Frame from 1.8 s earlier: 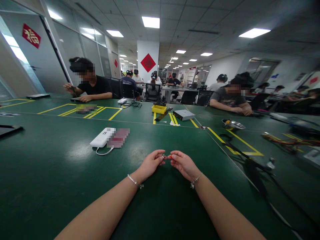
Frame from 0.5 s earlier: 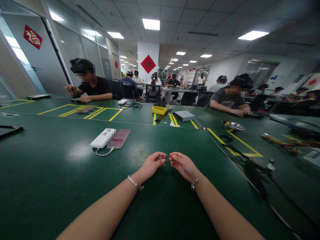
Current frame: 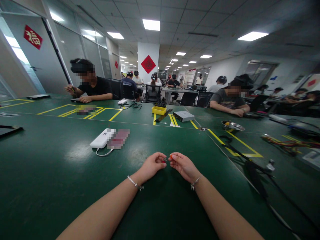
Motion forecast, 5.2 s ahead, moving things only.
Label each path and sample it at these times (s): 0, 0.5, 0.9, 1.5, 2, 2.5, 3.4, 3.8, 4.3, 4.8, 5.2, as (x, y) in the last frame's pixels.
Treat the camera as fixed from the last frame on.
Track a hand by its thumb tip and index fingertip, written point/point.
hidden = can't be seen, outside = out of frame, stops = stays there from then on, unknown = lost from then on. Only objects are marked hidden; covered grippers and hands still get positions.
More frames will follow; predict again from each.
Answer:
left hand: (166, 166)/(167, 158) (165, 161)/(167, 157) (166, 166)/(165, 160) (165, 161)/(167, 156) (167, 165)/(166, 159) (165, 163)/(167, 158) (163, 158)/(164, 155) (164, 160)/(163, 158) (166, 164)/(160, 159) (165, 164)/(165, 158) (163, 162)/(165, 155)

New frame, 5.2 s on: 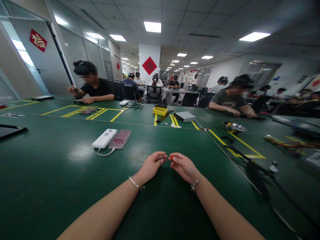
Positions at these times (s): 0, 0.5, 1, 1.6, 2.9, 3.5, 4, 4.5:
small orange plastic cap: (170, 158) (171, 159) (170, 158) (167, 159) (163, 157) (164, 157) hidden hidden
right hand: (173, 158)/(172, 156) (172, 160)/(172, 157) (172, 159)/(172, 156) (167, 159)/(167, 159) (165, 159)/(161, 157) (165, 159)/(163, 157) (211, 154)/(208, 154) (215, 156)/(212, 152)

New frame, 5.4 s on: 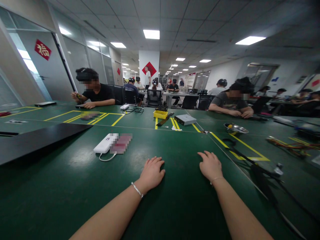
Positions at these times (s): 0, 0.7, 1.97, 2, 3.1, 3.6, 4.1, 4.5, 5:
small metal connector: hidden hidden hidden hidden (160, 160) (163, 163) (166, 166) stops
small orange plastic cap: hidden hidden (216, 164) (216, 164) hidden hidden hidden (170, 164) (172, 166)
right hand: (203, 162)/(198, 154) (210, 161)/(209, 161) (166, 168)/(162, 160) (167, 168)/(163, 159) (216, 166)/(216, 165) (187, 160)/(186, 165) (171, 164)/(171, 167) (171, 165)/(170, 165) (172, 169)/(172, 165)

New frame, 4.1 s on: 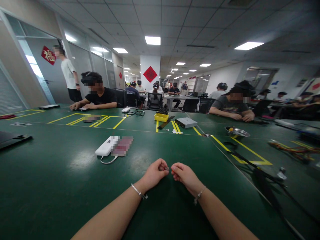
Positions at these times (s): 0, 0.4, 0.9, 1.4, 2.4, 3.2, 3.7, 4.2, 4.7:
left hand: (169, 173)/(168, 169) (170, 171)/(171, 167) (169, 172)/(169, 164) (169, 172)/(170, 169) (166, 172)/(167, 168) (167, 171)/(167, 170) (165, 170)/(164, 164) stops
right hand: (172, 167)/(172, 170) (172, 168)/(171, 168) (173, 172)/(173, 168) (172, 173)/(172, 169) (174, 168)/(174, 166) (169, 169)/(168, 166) (169, 166)/(164, 164) stops

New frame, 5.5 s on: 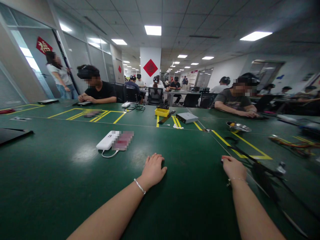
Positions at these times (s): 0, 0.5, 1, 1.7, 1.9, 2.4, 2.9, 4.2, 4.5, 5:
small metal connector: hidden hidden hidden hidden hidden hidden hidden (184, 158) (173, 162) (170, 161)
right hand: (225, 159)/(222, 158) (219, 155)/(215, 153) (170, 172)/(166, 162) (217, 161)/(214, 160) (215, 159)/(214, 160) (217, 159)/(215, 159) (216, 157)/(216, 156) (182, 160)/(179, 151) (169, 165)/(167, 156) (214, 160)/(213, 156)

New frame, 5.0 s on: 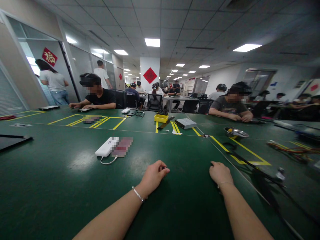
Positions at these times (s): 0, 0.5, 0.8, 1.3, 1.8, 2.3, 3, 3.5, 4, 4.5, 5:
left hand: (168, 170)/(166, 170) (167, 171)/(167, 168) (169, 173)/(168, 170) (166, 173)/(167, 169) (168, 167)/(170, 171) (167, 175)/(167, 170) (167, 167)/(167, 176) (166, 173)/(166, 169) (167, 166)/(169, 169) stops
right hand: (212, 166)/(211, 162) (191, 161)/(189, 161) (172, 167)/(171, 166) (174, 166)/(175, 166) (174, 164)/(172, 167) (173, 165)/(172, 167) (173, 165)/(172, 166) (175, 162)/(173, 168) (173, 167)/(172, 164) (173, 165)/(173, 164) (171, 165)/(172, 166)

